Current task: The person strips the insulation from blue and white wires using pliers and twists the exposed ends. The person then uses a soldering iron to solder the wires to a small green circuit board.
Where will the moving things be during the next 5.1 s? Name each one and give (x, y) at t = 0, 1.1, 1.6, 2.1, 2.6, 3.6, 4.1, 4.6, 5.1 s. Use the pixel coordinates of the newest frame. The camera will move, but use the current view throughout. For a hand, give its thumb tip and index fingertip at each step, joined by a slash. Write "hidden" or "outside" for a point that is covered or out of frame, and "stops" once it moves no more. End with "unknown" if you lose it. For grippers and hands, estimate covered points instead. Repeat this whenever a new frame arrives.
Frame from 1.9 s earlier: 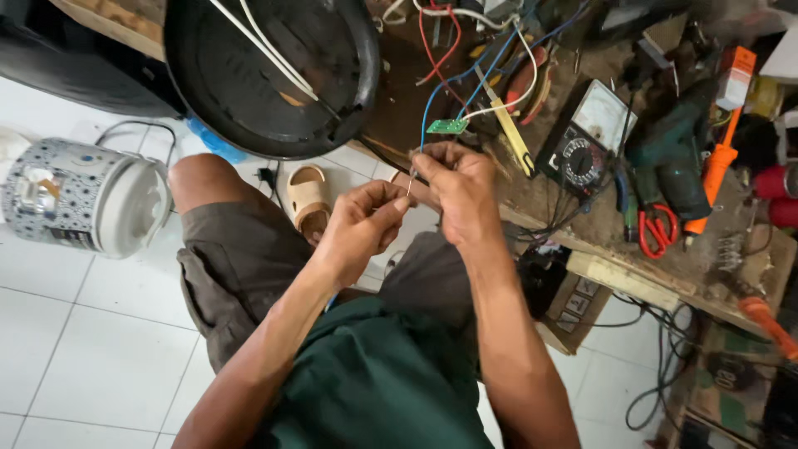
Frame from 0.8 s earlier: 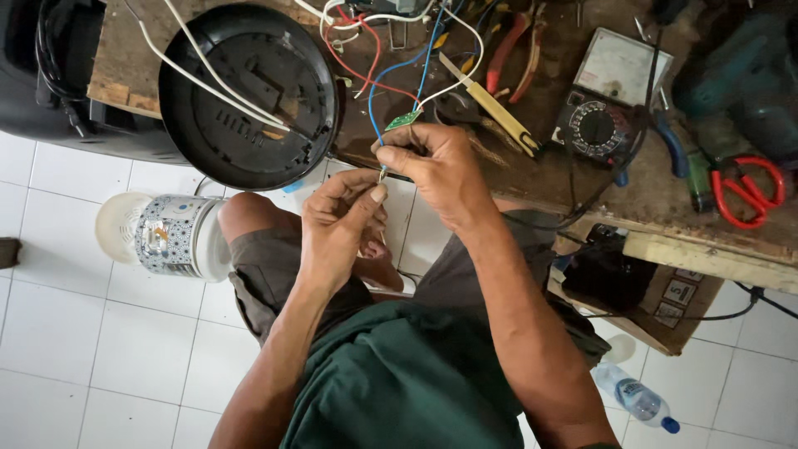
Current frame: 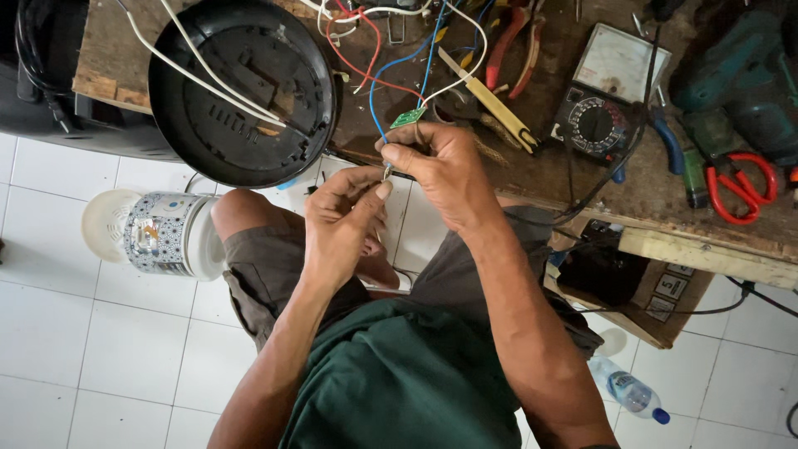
small green circuit board: (408, 117) (408, 117) (390, 112) (399, 125) stops
left hand: (389, 192)/(385, 179) (390, 183)/(395, 186) (395, 170)/(399, 181) (388, 168)/(395, 177) (395, 167)/(401, 182) (387, 169)/(393, 189) (385, 176)/(394, 184) (380, 171)/(385, 170) (373, 172)/(378, 161)
right hand: (376, 149)/(378, 142) (384, 145)/(386, 137) (385, 125)/(394, 116) (406, 155)/(408, 165) (416, 153)/(421, 161) (403, 160)/(407, 172) (443, 137)/(447, 131) (463, 129)/(471, 117) (547, 89)/(556, 84)

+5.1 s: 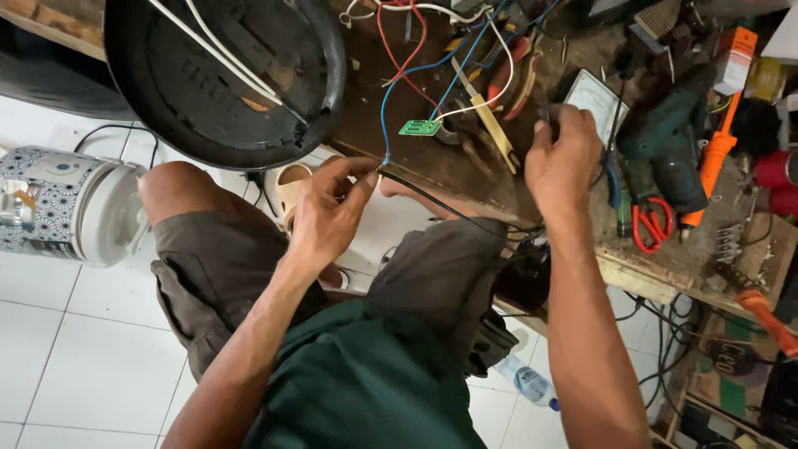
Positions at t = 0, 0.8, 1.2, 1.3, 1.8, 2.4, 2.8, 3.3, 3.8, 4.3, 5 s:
blue wire with bare metal joint: (385, 138) (388, 141) (393, 133) (396, 134) (404, 135) (397, 139) (390, 134) stops
rusty metal pliers: (466, 146) (466, 146) (466, 146) (466, 146) (466, 146) (466, 146) (466, 146) (462, 142) (520, 199) (445, 209) (388, 209)
metal tweezers: (554, 118) (464, 139) (413, 151) (408, 136) (418, 140) (421, 143) (531, 82) (532, 104) (534, 128) stops
left hand: (378, 171)/(382, 161) (375, 178)/(376, 169) (376, 182)/(378, 178) (376, 181)/(378, 178) (377, 178)/(382, 172) (378, 178)/(380, 173) (376, 170)/(374, 162) (366, 172)/(364, 163) (354, 175)/(358, 165) (352, 173)/(358, 163) (359, 171)/(369, 163)
right hand: (540, 121)/(549, 117) (472, 158)/(471, 150) (386, 162)/(389, 162) (388, 163)/(390, 162) (392, 165)/(393, 166) (395, 164)/(394, 161) (529, 113)/(523, 104) (456, 141)/(482, 149) (542, 161)/(522, 177) (429, 231)/(428, 238) (380, 220)/(378, 222)

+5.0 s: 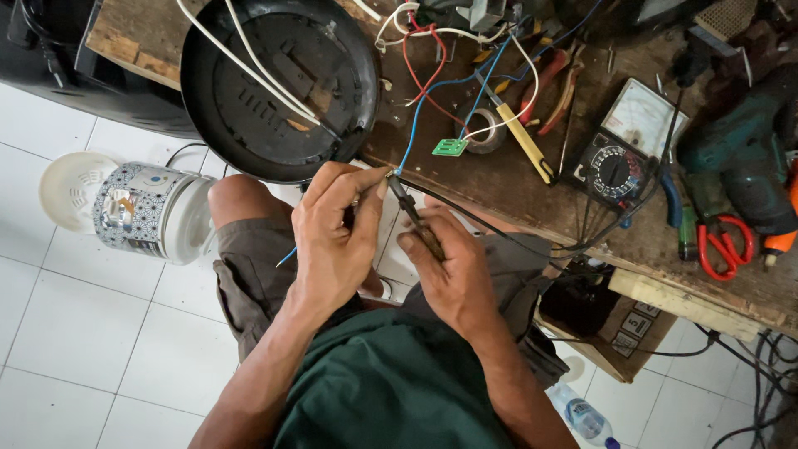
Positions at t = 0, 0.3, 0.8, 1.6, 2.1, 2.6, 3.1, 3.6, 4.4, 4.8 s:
blue wire with bare metal joint: (408, 147) (405, 148) (406, 149) (418, 157) (417, 159) (410, 155) (412, 158) (424, 165) (441, 184) (433, 178)
rusty metal pliers: (415, 218) (413, 217) (413, 218) (414, 224) (408, 222) (406, 218) (405, 224) (446, 230) (453, 251) (453, 245)
left hand: (379, 181)/(389, 174) (377, 181)/(388, 175) (377, 184)/(388, 177) (387, 191)/(396, 183) (385, 193)/(395, 185) (386, 188)/(396, 185) (388, 195)/(395, 191) (426, 242)/(428, 226) (429, 252)/(406, 256) (434, 254)/(423, 263)
right hand: (401, 229)/(401, 230) (404, 228)/(408, 236) (400, 231)/(409, 246) (387, 230)/(399, 242) (379, 227)/(392, 239) (386, 224)/(391, 240) (392, 226)/(386, 239) (431, 236)/(406, 268) (448, 270)/(454, 304) (476, 250)/(461, 268)

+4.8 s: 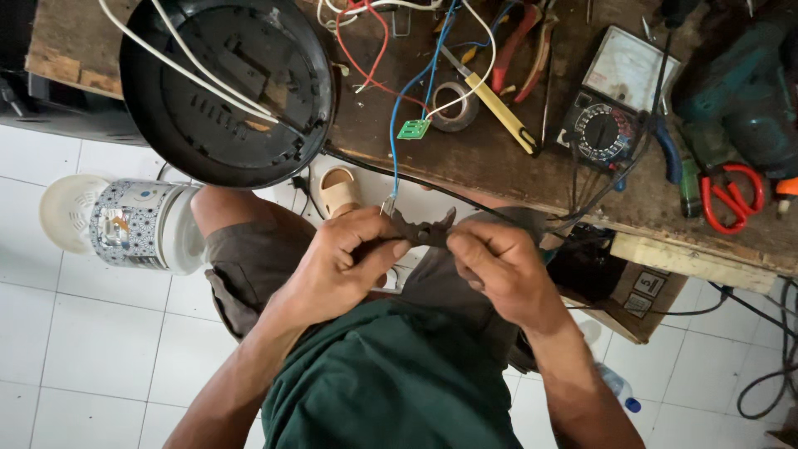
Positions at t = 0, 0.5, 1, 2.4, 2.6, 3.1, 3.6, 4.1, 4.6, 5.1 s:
blue wire with bare metal joint: (395, 166) (400, 165) (385, 158) (390, 163) (392, 168) (375, 161) stops
rusty metal pliers: (425, 233) (426, 236) (419, 222) (421, 234) (425, 235) (397, 233) (384, 223) (382, 223) (383, 221) (378, 216)
left hand: (405, 246)/(396, 256) (422, 234)/(419, 236) (403, 225)/(411, 219) (405, 233)/(414, 224) (413, 233)/(421, 226) (355, 214)/(360, 198) (349, 209)/(355, 188) (345, 213)/(355, 188) (349, 208)/(357, 189) (368, 245)/(344, 228)
right hand: (454, 235)/(440, 255) (398, 259)/(403, 239) (407, 238)/(409, 281) (394, 268)/(398, 299) (396, 251)/(401, 295) (392, 253)/(382, 244) (371, 232)/(371, 210) (371, 229)/(371, 205) (368, 231)/(378, 245) (355, 217)/(366, 234)

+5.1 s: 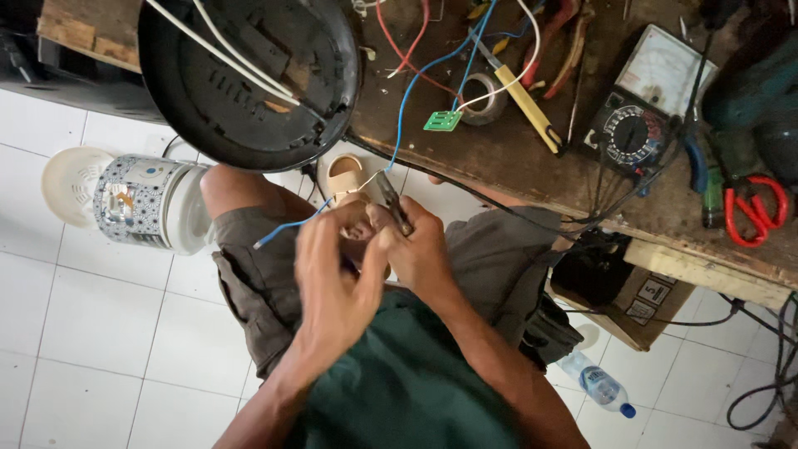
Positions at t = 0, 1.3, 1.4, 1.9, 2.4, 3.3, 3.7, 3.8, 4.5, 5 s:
blue wire with bare metal joint: (397, 143) (399, 118) (402, 114) (395, 116) (408, 112) (408, 112) (409, 113) (410, 111) (404, 111) (396, 97)
rusty metal pliers: (394, 206) (396, 175) (397, 172) (395, 174) (398, 171) (396, 173) (397, 173) (399, 172) (398, 174) (394, 182)
metal tweezers: (574, 110) (574, 110) (574, 110) (574, 110) (524, 115) (429, 125) (415, 134) (425, 129) hidden hidden
small green circuit board: (441, 121) (441, 121) (441, 121) (441, 121) (441, 121) (434, 88) (421, 84) (425, 89) (413, 95) (444, 99)
left hand: (388, 235)/(364, 215) (414, 177)/(416, 202) (409, 173)/(411, 195) (406, 174)/(401, 200) (411, 171)/(400, 195) (409, 170)/(405, 191) (405, 175)/(401, 194) (407, 174)/(402, 192) (405, 178)/(397, 195) (410, 175)/(404, 189)
right hand: (371, 205)/(380, 223) (382, 272)/(400, 253) (397, 269)/(404, 253) (599, 85)/(602, 76) (613, 51)/(608, 17) (425, 133)/(435, 128) (418, 125)/(422, 130) (423, 132)/(424, 132) (426, 138)/(428, 148) (411, 152)/(414, 140)

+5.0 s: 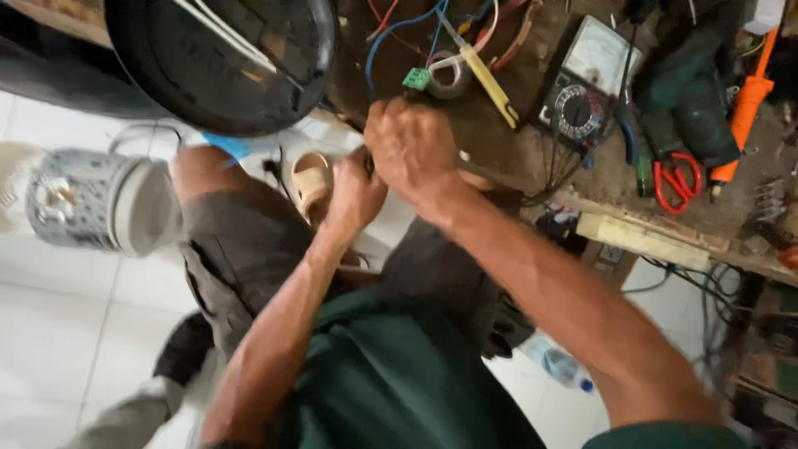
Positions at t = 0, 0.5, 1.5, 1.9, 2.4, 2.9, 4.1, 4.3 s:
blue wire with bare metal joint: (370, 80) (370, 100) (380, 98) (378, 102) (380, 102) (389, 98) stops
rusty metal pliers: (369, 162) (369, 150) (514, 114) (504, 104) (516, 99) stops
metal tweezers: hidden (417, 120) hidden hidden (397, 128) (409, 121) (424, 121) (418, 120)
left hand: (384, 157)/(377, 172) (381, 155)/(376, 173) (365, 132)/(360, 138) (364, 136)/(360, 131) (374, 149)/(365, 133) (372, 143)/(375, 137) (379, 159)/(382, 160) (374, 156)/(375, 157)
right hand: (386, 131)/(388, 120) (406, 130)/(405, 129) (545, 69)/(548, 85) (514, 61)/(536, 70) (381, 129)/(387, 123) (378, 132)/(375, 121) (392, 137)/(392, 137) (385, 133)/(386, 134)

